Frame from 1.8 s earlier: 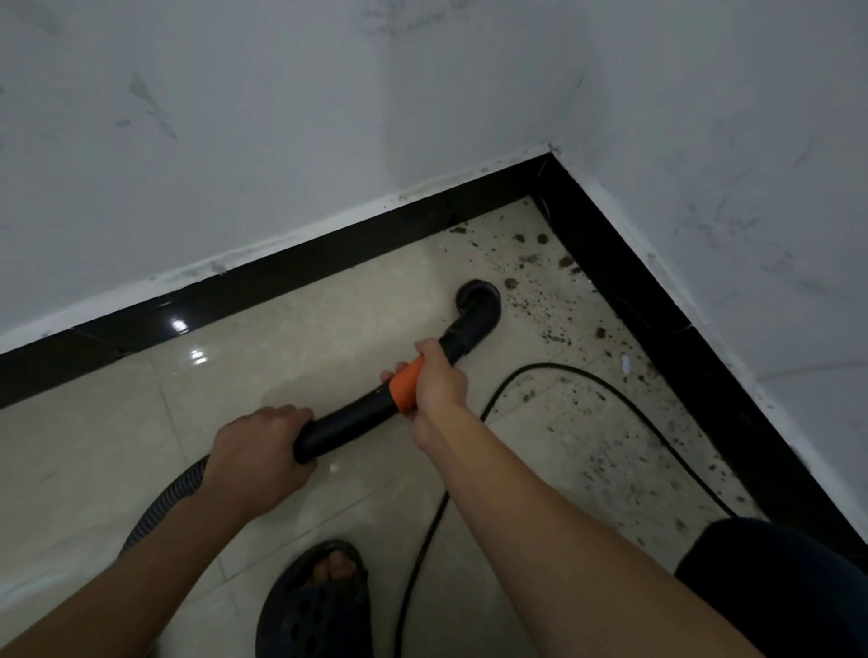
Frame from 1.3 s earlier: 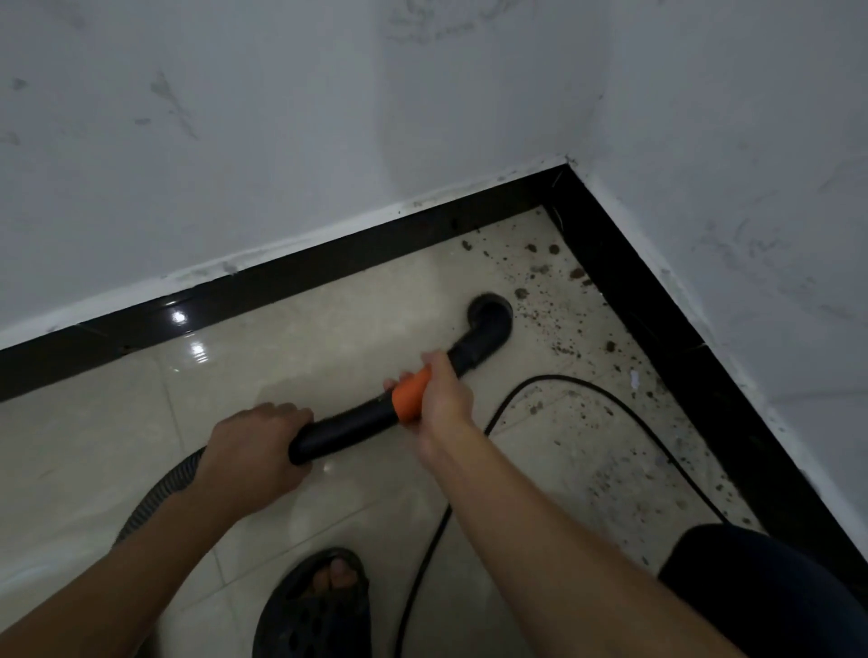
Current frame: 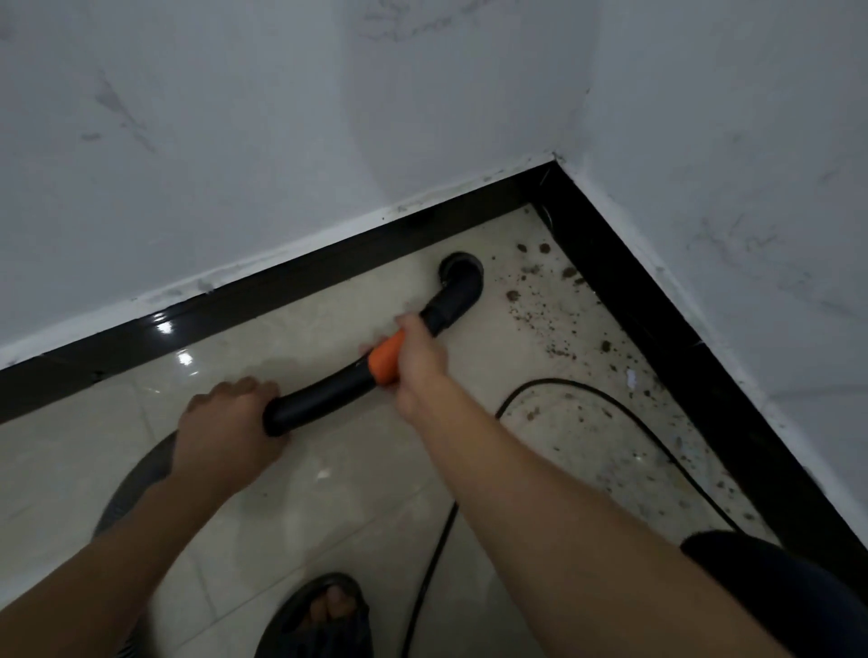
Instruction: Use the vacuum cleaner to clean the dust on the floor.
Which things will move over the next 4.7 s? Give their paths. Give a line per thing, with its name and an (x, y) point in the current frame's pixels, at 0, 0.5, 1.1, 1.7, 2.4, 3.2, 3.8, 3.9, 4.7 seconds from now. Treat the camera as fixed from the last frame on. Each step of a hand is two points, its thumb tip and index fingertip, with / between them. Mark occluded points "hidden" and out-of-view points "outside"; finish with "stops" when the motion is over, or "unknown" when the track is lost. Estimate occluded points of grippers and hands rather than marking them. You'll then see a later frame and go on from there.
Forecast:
black vacuum hose with orange collar and brush nozzle: (382, 362) (455, 443) (453, 390) (455, 299) (498, 403) (478, 297) (449, 380) (455, 407) (500, 338)
left hand: (275, 445)/(270, 423) (326, 487)/(326, 466) (340, 465)/(336, 447) (365, 383)/(355, 358) (380, 440)/(376, 424) (392, 372)/(378, 356) (344, 406)/(334, 396) (348, 419)/(340, 412) (393, 378)/(391, 363)
right hand: (386, 320)/(387, 329) (467, 402)/(468, 414) (455, 348)/(461, 359) (452, 263)/(459, 270) (505, 362)/(507, 372) (477, 262)/(484, 270) (464, 341)/(464, 349) (473, 368)/(472, 377) (509, 299)/(511, 312)

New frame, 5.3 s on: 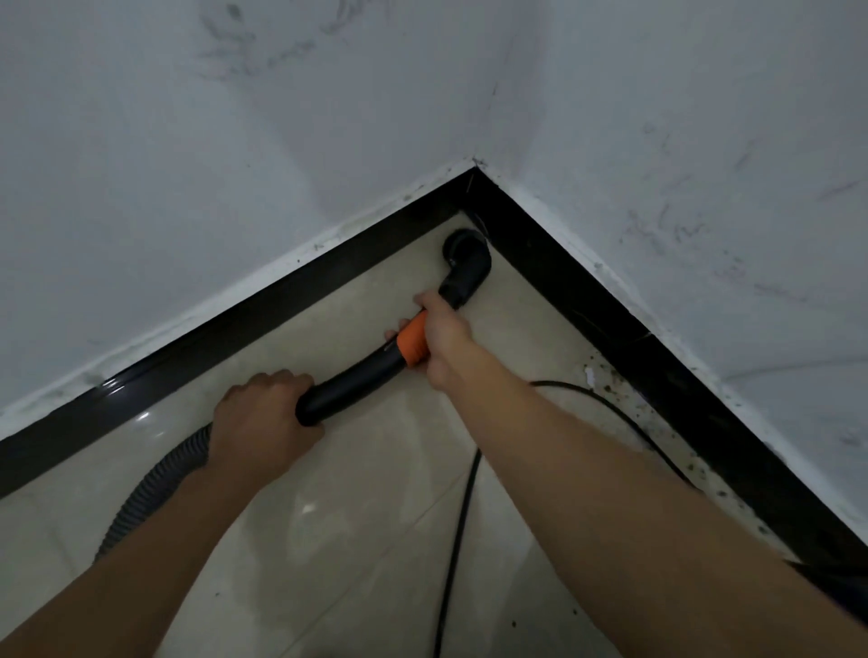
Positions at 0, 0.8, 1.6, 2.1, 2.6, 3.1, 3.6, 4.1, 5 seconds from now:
black vacuum hose with orange collar and brush nozzle: (410, 343) (343, 613) (479, 437) (523, 445) (439, 478) (490, 421) (418, 462) (391, 509) (486, 541)
left hand: (312, 428)/(302, 415) outside/(209, 643) (360, 490)/(366, 469) (408, 481)/(409, 467) (318, 540)/(327, 522) (392, 463)/(388, 457) (314, 485)/(318, 473) (270, 518)/(277, 519) (392, 543)/(401, 537)
right hand: (406, 300)/(410, 311) (371, 569)/(366, 580) (502, 401)/(500, 414) (537, 407)/(533, 417) (462, 436)/(459, 449) (512, 384)/(511, 396) (452, 431)/(444, 440) (421, 472)/(417, 482) (515, 505)/(510, 511)

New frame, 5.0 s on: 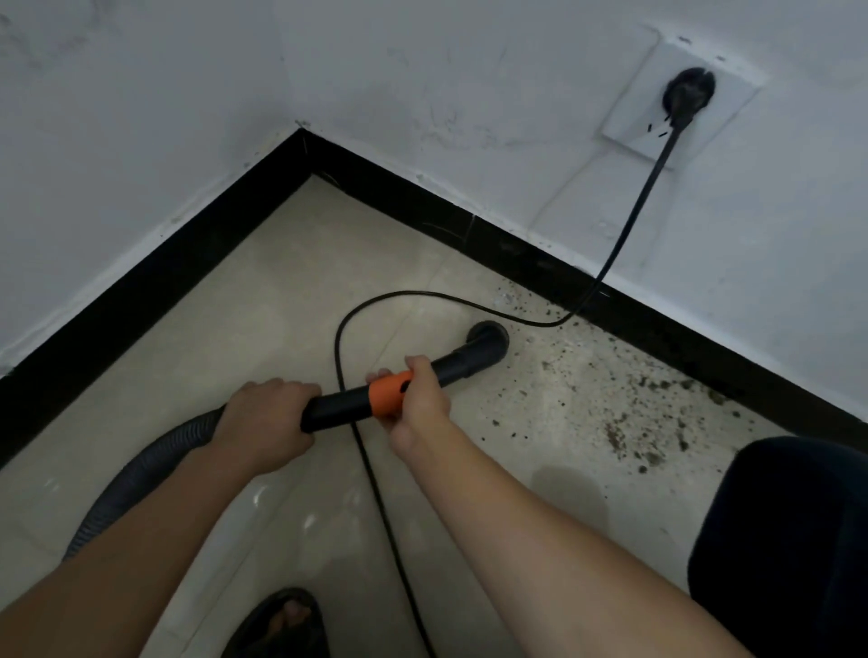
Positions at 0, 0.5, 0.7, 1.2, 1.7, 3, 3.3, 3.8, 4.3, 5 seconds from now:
black vacuum hose with orange collar and brush nozzle: (382, 396) (398, 377) (397, 376) (412, 336) (439, 372) (236, 499) (352, 447) (408, 412) (409, 392) (367, 464)
left hand: (309, 424)/(314, 415) (333, 410)/(336, 401) (331, 409)/(333, 402) (334, 386)/(326, 365) (356, 398)/(356, 381) (115, 518)/(158, 474) (259, 470)/(264, 454) (328, 458)/(331, 440) (301, 444)/(308, 423) (273, 478)/(298, 458)
right hand: (394, 361)/(395, 370) (412, 346)/(423, 348) (426, 336)/(440, 340) (415, 307)/(428, 312) (440, 341)/(450, 345) (265, 469)/(264, 487) (371, 410)/(373, 420) (408, 384)/(421, 391) (420, 364)/(428, 365) (385, 435)/(382, 445)

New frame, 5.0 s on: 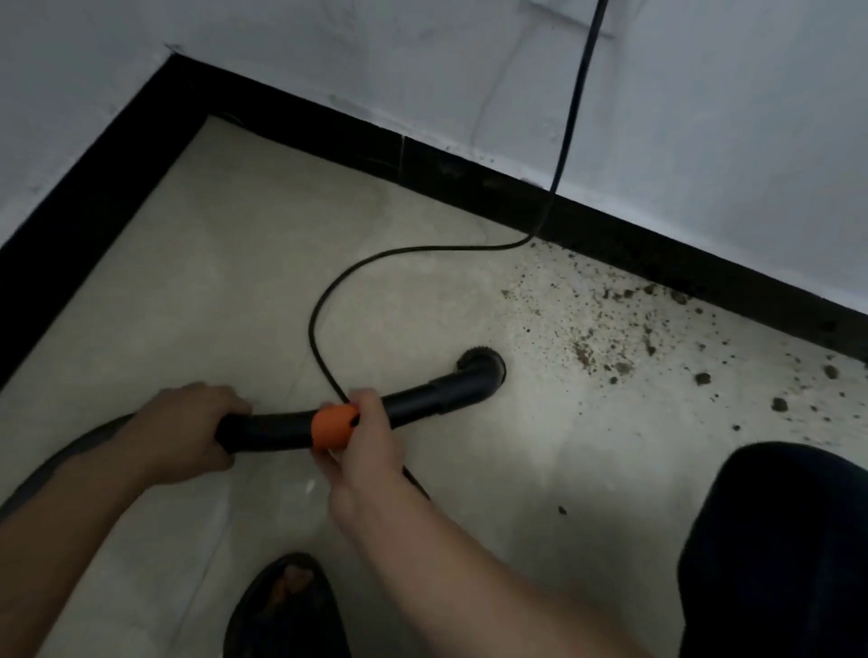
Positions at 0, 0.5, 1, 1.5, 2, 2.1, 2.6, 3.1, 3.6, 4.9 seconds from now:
black vacuum hose with orange collar and brush nozzle: (328, 427) (385, 403) (432, 361) (446, 344) (351, 388) (340, 419) (443, 357) (402, 364) (378, 407) (563, 439)
left hand: (230, 461)/(251, 435) (294, 448)/(302, 428) (353, 409)/(352, 392) (364, 379)/(363, 364) (255, 431)/(268, 405) (238, 454)/(269, 424) (366, 392)/(364, 385) (325, 411)/(322, 403) (293, 424)/(306, 407) (480, 401)/(491, 398)
right hand: (340, 395)/(340, 405) (394, 364)/(393, 375) (442, 323)/(447, 334) (459, 303)/(461, 317) (376, 352)/(370, 364) (368, 386)/(361, 398) (456, 319)/(460, 328) (416, 324)/(419, 334) (429, 371)/(408, 380) (613, 429)/(600, 443)

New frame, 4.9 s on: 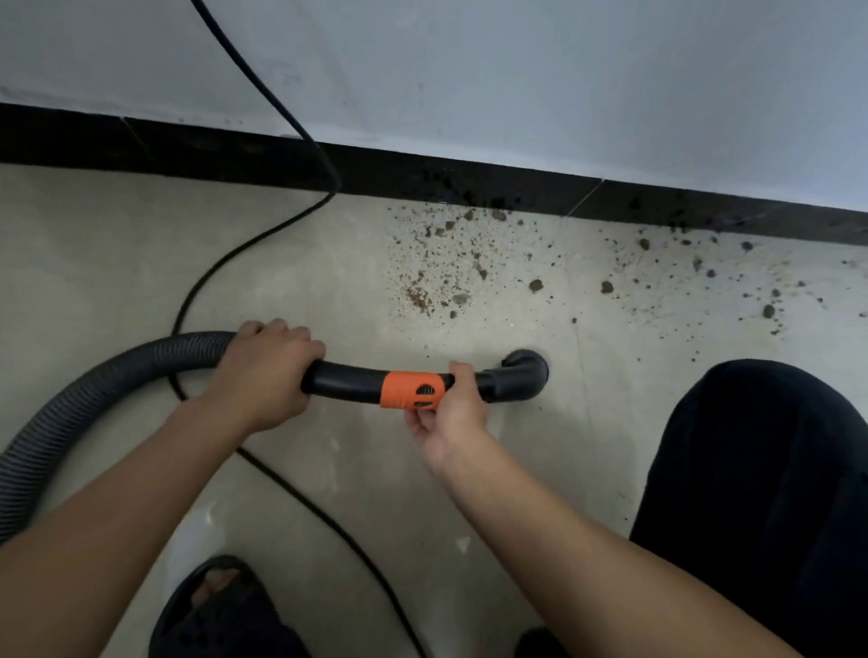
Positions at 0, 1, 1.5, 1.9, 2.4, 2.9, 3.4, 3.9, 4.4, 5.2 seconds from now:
black vacuum hose with orange collar and brush nozzle: (399, 389) (321, 375) (354, 393) (366, 320) (289, 426) (284, 404) (258, 424) (314, 295) (184, 494) (315, 347)
left hand: (307, 381)/(316, 374) (232, 441)/(235, 429) (275, 448)/(277, 435) (300, 380)/(291, 362) (210, 446)/(217, 439) (217, 457)/(225, 449) (176, 453)/(180, 450) (252, 371)/(242, 347) (86, 532)/(102, 520) (243, 380)/(241, 375)
right hand: (442, 364)/(433, 381) (339, 322)/(342, 335) (369, 335)/(369, 347) (369, 268)/(373, 277) (327, 368)/(322, 382) (305, 338)/(306, 353) (297, 361)/(294, 379) (314, 245)/(325, 256) (233, 416)/(224, 440) (350, 302)/(351, 313)

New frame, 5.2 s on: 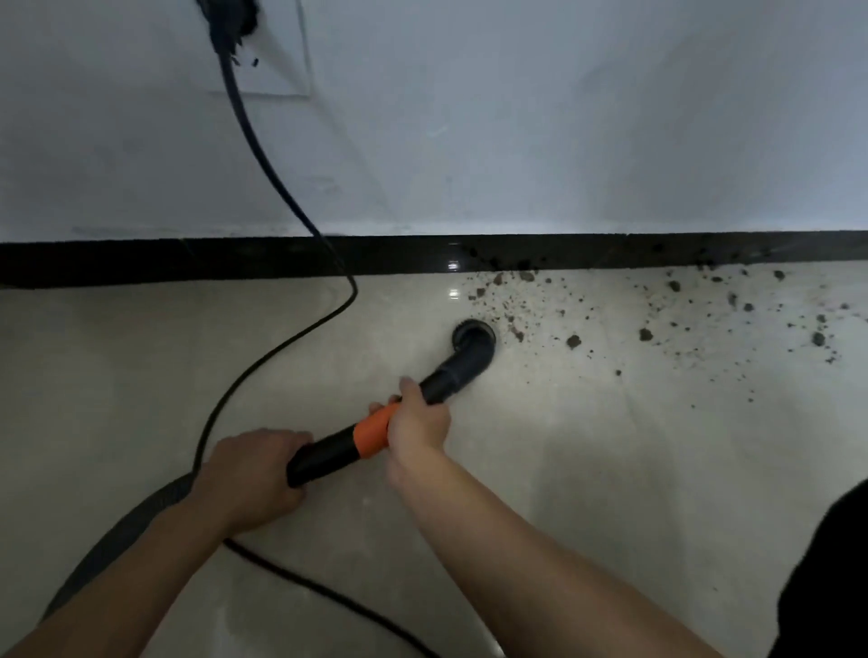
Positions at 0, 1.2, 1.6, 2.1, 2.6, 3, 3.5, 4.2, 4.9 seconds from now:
black vacuum hose with orange collar and brush nozzle: (369, 434) (486, 444) (427, 430) (425, 441) (342, 451) (421, 476) (504, 409) (483, 374) (487, 401)
left hand: (301, 477)/(302, 474) (409, 504)/(406, 486) (345, 474)/(347, 461) (343, 478)/(347, 463) (263, 453)/(288, 441) (337, 460)/(354, 463) (417, 470)/(420, 444) (415, 493)/(407, 460) (421, 487)/(410, 475)
right hand: (397, 384)/(399, 395) (506, 401)/(506, 405) (459, 390)/(460, 394) (456, 406)/(458, 414) (386, 429)/(385, 438) (465, 454)/(460, 471) (521, 367)/(521, 379) (478, 327)/(484, 331) (488, 355)/(492, 361)

